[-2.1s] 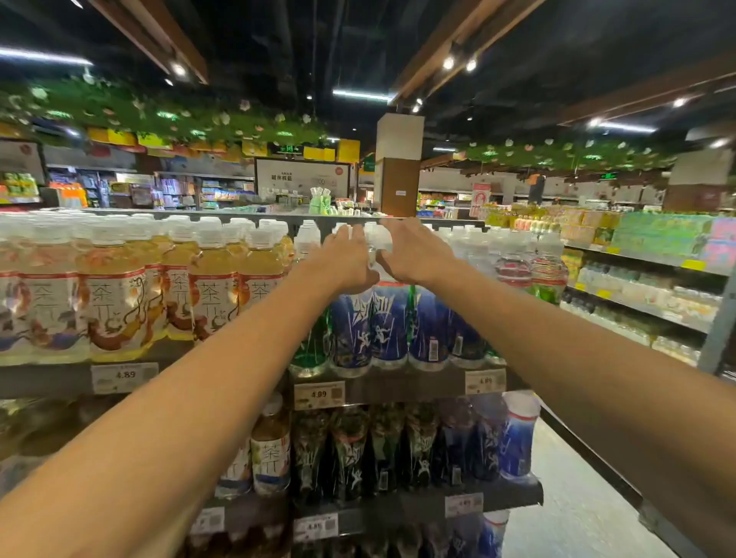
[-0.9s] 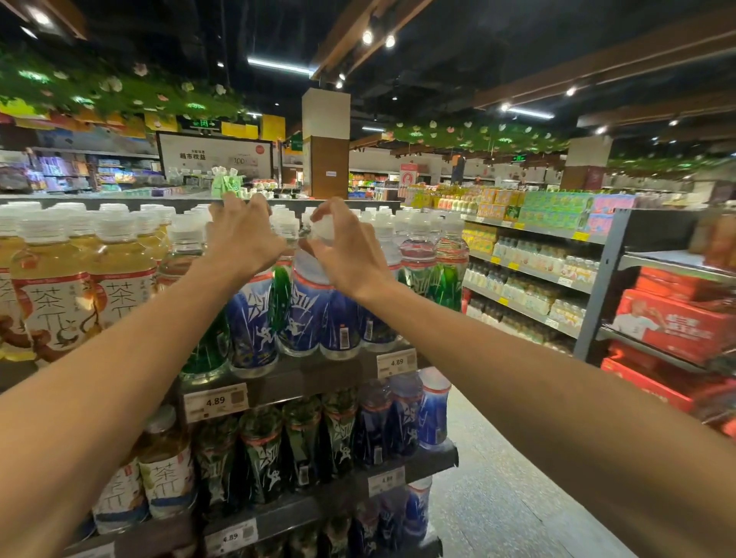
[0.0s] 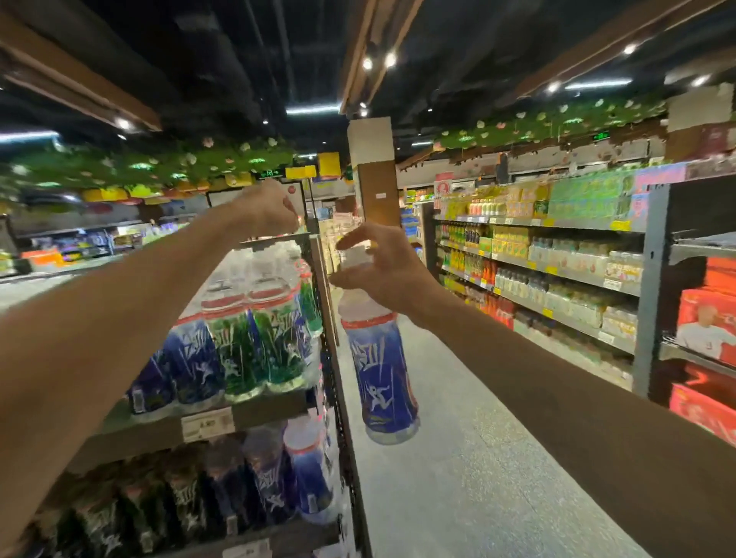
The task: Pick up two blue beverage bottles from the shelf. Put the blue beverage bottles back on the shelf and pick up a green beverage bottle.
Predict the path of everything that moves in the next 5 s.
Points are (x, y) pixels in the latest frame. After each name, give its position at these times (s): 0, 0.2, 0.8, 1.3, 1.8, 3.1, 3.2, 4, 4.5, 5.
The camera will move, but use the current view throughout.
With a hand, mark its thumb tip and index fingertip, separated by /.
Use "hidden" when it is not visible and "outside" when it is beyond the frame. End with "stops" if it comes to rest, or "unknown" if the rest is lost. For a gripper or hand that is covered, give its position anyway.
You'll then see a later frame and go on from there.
blue beverage bottle: (378, 357) (389, 331) (349, 291) (358, 288) (347, 285) (347, 274) (349, 276) (323, 301) (288, 318) (275, 332)
blue beverage bottle: hidden (298, 314) (298, 314) (298, 307) (309, 300) (300, 303) (299, 303) (300, 314) (301, 320) (301, 320)
green beverage bottle: (279, 328) (279, 328) (279, 328) (279, 328) (279, 328) (279, 328) (279, 328) (286, 319) (255, 263) (149, 300)
left hand: (291, 226)/(294, 227) (315, 235)/(313, 231) (306, 249)/(293, 249) (303, 262)/(271, 253) (320, 261)/(295, 242) (297, 265)/(279, 253) (298, 263)/(276, 252) (292, 281)/(259, 288) (255, 225)/(209, 224) (150, 249)/(52, 252)
right hand: (330, 278)/(339, 248) (358, 267)/(362, 245) (335, 247)/(332, 234) (350, 242)/(343, 230) (338, 237)/(335, 225) (342, 227)/(337, 216) (343, 228)/(339, 217) (311, 245)/(304, 230) (277, 260)/(265, 244) (254, 271)/(239, 249)

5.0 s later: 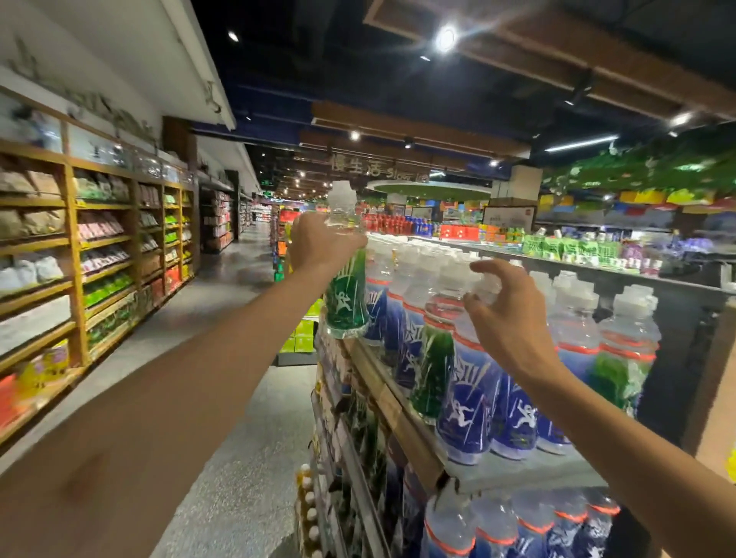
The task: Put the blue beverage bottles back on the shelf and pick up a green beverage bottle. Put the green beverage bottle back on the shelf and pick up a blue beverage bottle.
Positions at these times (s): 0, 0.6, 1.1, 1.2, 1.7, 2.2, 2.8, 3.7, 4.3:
green beverage bottle: (345, 270) (342, 263) (333, 247) (336, 246) (354, 277) (354, 293) (353, 303) stops
blue beverage bottle: (375, 299) (375, 299) (375, 299) (375, 299) (375, 299) (375, 299) (381, 301) (362, 253) (396, 274)
left hand: (375, 233)/(332, 219) (375, 240)/(348, 225) (371, 225)/(369, 219) (370, 227)/(373, 219) (383, 263)/(390, 248) (377, 289)/(391, 270) (384, 263)/(383, 245) (339, 192)/(356, 191) (407, 224)/(418, 226)
right hand: (466, 293)/(469, 262) (409, 234)/(404, 216) (354, 237)/(364, 189) (357, 240)/(366, 189) (374, 275)/(389, 223) (375, 285)/(391, 244) (392, 265)/(411, 246) (327, 235)/(362, 206) (369, 222)/(380, 218)

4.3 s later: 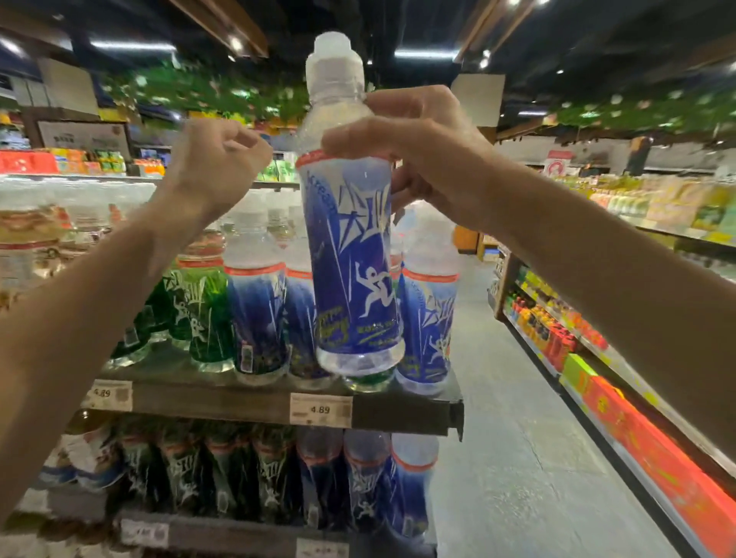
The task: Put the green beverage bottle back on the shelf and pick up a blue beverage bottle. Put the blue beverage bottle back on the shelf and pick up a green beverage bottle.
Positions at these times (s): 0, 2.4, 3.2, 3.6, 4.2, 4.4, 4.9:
blue beverage bottle: (348, 230) hidden (413, 264) (413, 264) hidden hidden hidden
green beverage bottle: hidden hidden hidden hidden (268, 224) (199, 237) outside

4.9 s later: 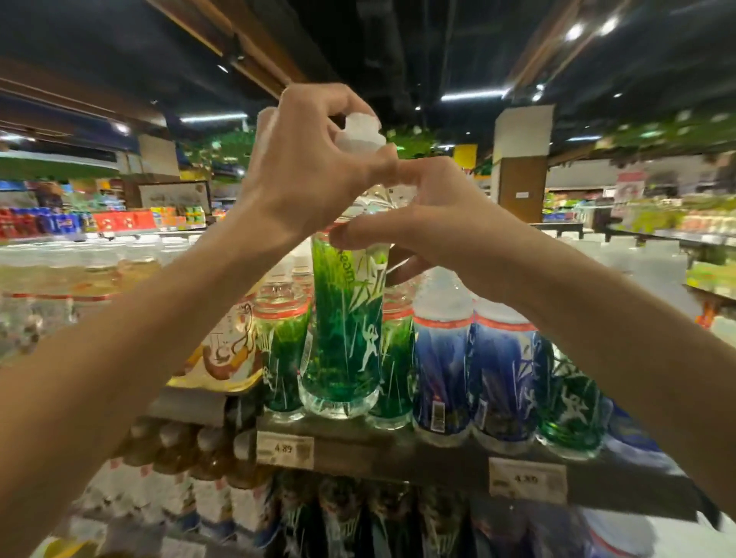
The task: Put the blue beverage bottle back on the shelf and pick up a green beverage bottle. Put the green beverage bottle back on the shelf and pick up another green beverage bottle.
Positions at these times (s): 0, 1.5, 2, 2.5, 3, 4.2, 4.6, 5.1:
green beverage bottle: (348, 293) (314, 318) (329, 349) (330, 356) (339, 377) stops
green beverage bottle: (572, 397) (572, 397) (572, 397) (572, 397) (572, 397) (590, 365) (603, 343) (710, 325)
blue beverage bottle: (505, 368) (505, 368) (505, 368) (505, 368) (505, 368) (505, 368) (505, 368) (532, 355)
left hand: (401, 140)/(381, 117) (332, 226)/(330, 237) (359, 250)/(336, 246) (354, 279)/(347, 252) (408, 248)/(416, 221) (448, 268)/(444, 234) (479, 283)/(451, 267) (594, 283)/(554, 250)
right hand: (337, 242)/(341, 203) (301, 289)/(310, 256) (355, 301)/(359, 247) (371, 288)/(359, 245) (466, 221)/(430, 207) (628, 312)/(629, 252) (726, 180)/(683, 153) outside

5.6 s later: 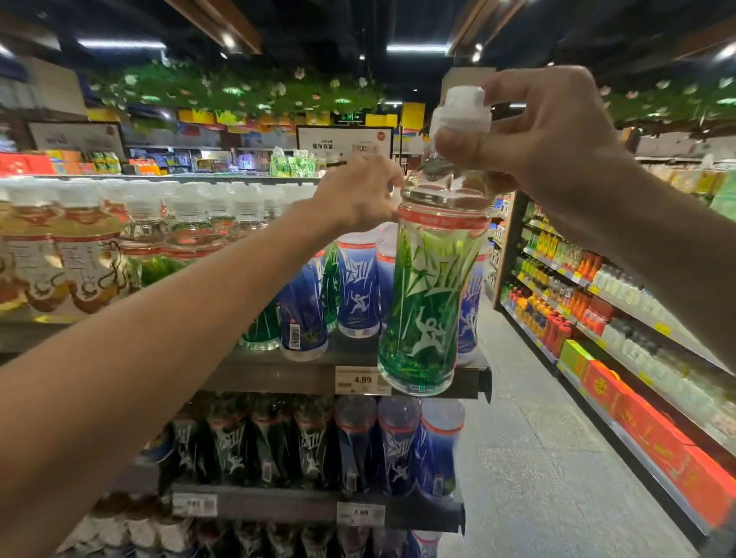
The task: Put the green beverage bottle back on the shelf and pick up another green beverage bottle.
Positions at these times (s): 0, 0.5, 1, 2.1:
green beverage bottle: (434, 267) (386, 284) (395, 298) (294, 283)
blue beverage bottle: (302, 301) (301, 284) (350, 290) (344, 288)
left hand: (412, 202)/(401, 191) (342, 225)/(319, 178) (367, 193)/(365, 191) (270, 186)/(294, 169)
right hand: (438, 136)/(441, 104) (379, 172)/(387, 143) (388, 185)/(390, 154) (271, 220)/(293, 183)

